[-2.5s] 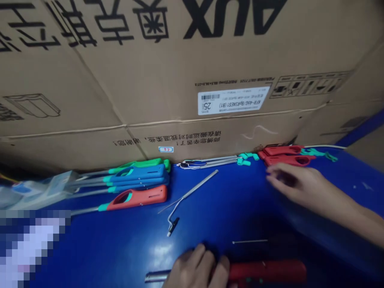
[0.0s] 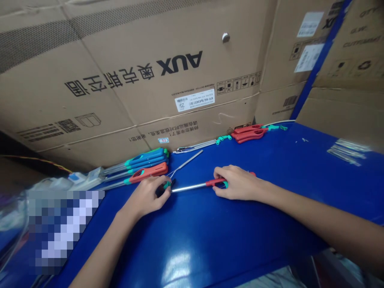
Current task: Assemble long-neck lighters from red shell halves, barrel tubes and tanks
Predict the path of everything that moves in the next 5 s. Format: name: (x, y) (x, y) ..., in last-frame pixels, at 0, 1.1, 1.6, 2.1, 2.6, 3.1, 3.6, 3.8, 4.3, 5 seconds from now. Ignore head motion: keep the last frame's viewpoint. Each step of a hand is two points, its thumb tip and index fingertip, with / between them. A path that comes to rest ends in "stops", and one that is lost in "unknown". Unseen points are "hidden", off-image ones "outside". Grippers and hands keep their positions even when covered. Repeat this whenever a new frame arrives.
green plastic collar: (167, 186) (170, 184) (174, 184) (174, 185) (174, 183) (175, 187) (177, 187) (178, 186) (177, 189) (179, 190)
left hand: (168, 187)/(171, 185) (172, 186)/(171, 185) (176, 188)/(176, 184) (176, 186)/(177, 186) (176, 186)/(179, 182) (180, 188)/(180, 188) (180, 189)/(183, 186) (180, 189)/(183, 187) (182, 190)/(184, 187) (184, 192)/(186, 189)

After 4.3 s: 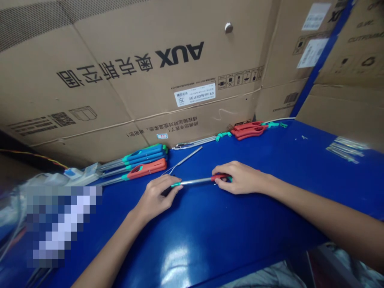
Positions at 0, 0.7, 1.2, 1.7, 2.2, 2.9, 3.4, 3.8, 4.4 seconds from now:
red long-neck lighter: (217, 177) (217, 175) (217, 180) (217, 181) (218, 182) (216, 186) (217, 181) (218, 178) (213, 181)
green plastic collar: (176, 185) (178, 186) (178, 184) (176, 185) (182, 187) (191, 190) (193, 184) (193, 182) (183, 188)
left hand: (181, 186)/(183, 183) (183, 187)/(185, 185) (182, 186)/(185, 184) (182, 186)/(184, 184) (184, 188)/(187, 186) (196, 196)/(196, 184) (184, 186)/(183, 185) (182, 184)/(182, 185) (185, 191)/(182, 190)
right hand: (217, 181)/(216, 181) (214, 180)/(216, 181) (214, 184)/(218, 186) (215, 185)/(218, 187) (216, 185)/(220, 189) (214, 189)/(217, 192) (215, 184)/(216, 187) (218, 184)/(217, 181) (216, 191)/(217, 180)

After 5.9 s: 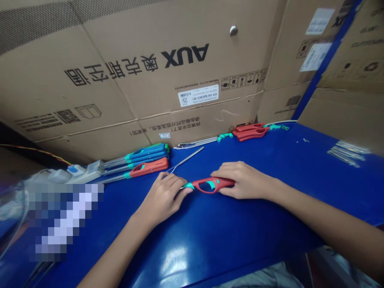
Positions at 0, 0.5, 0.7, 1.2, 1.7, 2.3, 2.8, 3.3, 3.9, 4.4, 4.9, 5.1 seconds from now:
red long-neck lighter: (205, 186) (205, 188) (205, 190) (204, 191) (204, 191) (203, 188) (199, 188) (195, 178) (192, 181) (193, 188) (203, 195) (204, 193)
green plastic collar: (189, 186) (191, 188) (192, 189) (191, 190) (192, 190) (191, 188) (185, 187) (182, 181) (181, 191) (183, 203) (195, 206) (200, 208)
left hand: (190, 189)/(189, 187) (193, 190)/(191, 190) (192, 190)/(191, 192) (192, 190)/(190, 197) (190, 189)/(193, 192) (197, 194)/(196, 187) (189, 186)/(189, 185) (183, 183)/(182, 182) (189, 192)/(179, 190) (193, 200)/(179, 208) (207, 203)/(194, 216) (208, 207)/(198, 212)
right hand: (219, 187)/(212, 181) (218, 191)/(210, 183) (218, 191)/(210, 183) (217, 194)/(210, 189) (214, 198)/(212, 195) (216, 192)/(210, 188) (217, 192)/(214, 184) (222, 181)/(214, 173) (221, 177)/(212, 165) (215, 172)/(215, 155) (207, 196)/(200, 177) (207, 192)/(202, 181)

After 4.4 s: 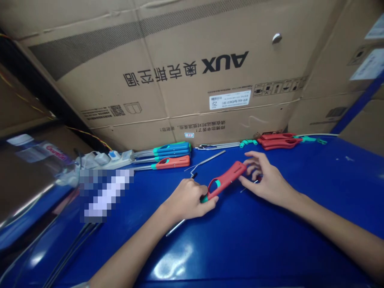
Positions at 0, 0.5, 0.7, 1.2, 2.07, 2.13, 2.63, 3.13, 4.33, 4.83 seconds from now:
red long-neck lighter: (215, 187) (226, 195) (228, 193) (244, 199) (246, 183) (245, 185) (237, 180) (239, 178) stops
green plastic collar: (205, 199) (217, 204) (223, 207) (266, 219) (249, 184) (248, 182) (242, 169) (249, 170) (242, 167) (243, 166)
left hand: (215, 198)/(200, 203) (230, 203)/(215, 214) (231, 207)/(220, 211) (220, 194)/(218, 183) (225, 205)/(220, 203) (226, 207)/(220, 206) (222, 201)/(217, 202) (217, 189)/(216, 190) (222, 202)/(214, 197) (224, 201)/(215, 196)
right hand: (240, 176)/(241, 158) (232, 197)/(224, 177) (232, 193)/(226, 181) (242, 203)/(230, 185) (247, 180)/(238, 180) (245, 181)/(236, 182) (302, 147)/(293, 147) (340, 157)/(335, 159) (223, 197)/(217, 200) (227, 200)/(217, 198)

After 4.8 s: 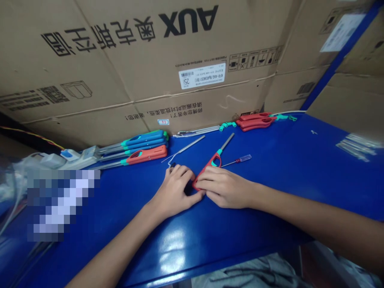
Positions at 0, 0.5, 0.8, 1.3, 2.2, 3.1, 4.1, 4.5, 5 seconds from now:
red long-neck lighter: (215, 162) (216, 161) (215, 161) (215, 161) (216, 161) (217, 161) (224, 171) stops
small purple-handled screwdriver: (239, 160) (239, 160) (239, 160) (239, 160) (239, 160) (236, 146) (222, 158) stops
left hand: (203, 190)/(194, 186) (203, 190)/(193, 186) (203, 190)/(193, 186) (203, 190)/(193, 186) (204, 190)/(194, 186) (194, 179)/(193, 176) (210, 196)/(205, 189) (202, 185)/(203, 182) (200, 185)/(201, 182)
right hand: (205, 188)/(195, 188) (205, 188)/(199, 191) (206, 188)/(200, 192) (206, 190)/(199, 191) (208, 190)/(199, 192) (232, 154)/(234, 148) (217, 156)/(219, 154) stops

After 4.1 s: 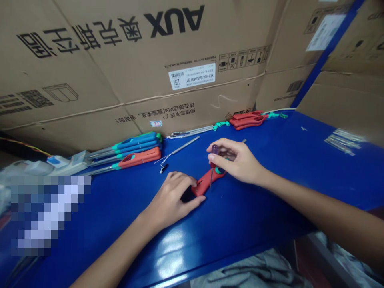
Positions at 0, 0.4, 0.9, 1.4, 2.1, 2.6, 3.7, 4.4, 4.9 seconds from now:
red long-neck lighter: (217, 171) (218, 172) (218, 172) (216, 170) (213, 168) (212, 163) (209, 193) (214, 188) (221, 170)
green plastic collar: hidden hidden hidden hidden hidden hidden (226, 203) (232, 193) (216, 176)
small purple-handled screwdriver: (214, 158) (213, 158) (213, 159) (213, 159) (214, 159) (214, 160) (213, 163) (216, 164) (218, 149)
left hand: (203, 198)/(198, 190) (195, 187)/(196, 183) (194, 186)/(194, 184) (201, 201)/(204, 194) (203, 198)/(202, 188) (192, 182)/(190, 178) (183, 179)/(189, 171) (184, 181)/(188, 175) (195, 201)/(200, 192)

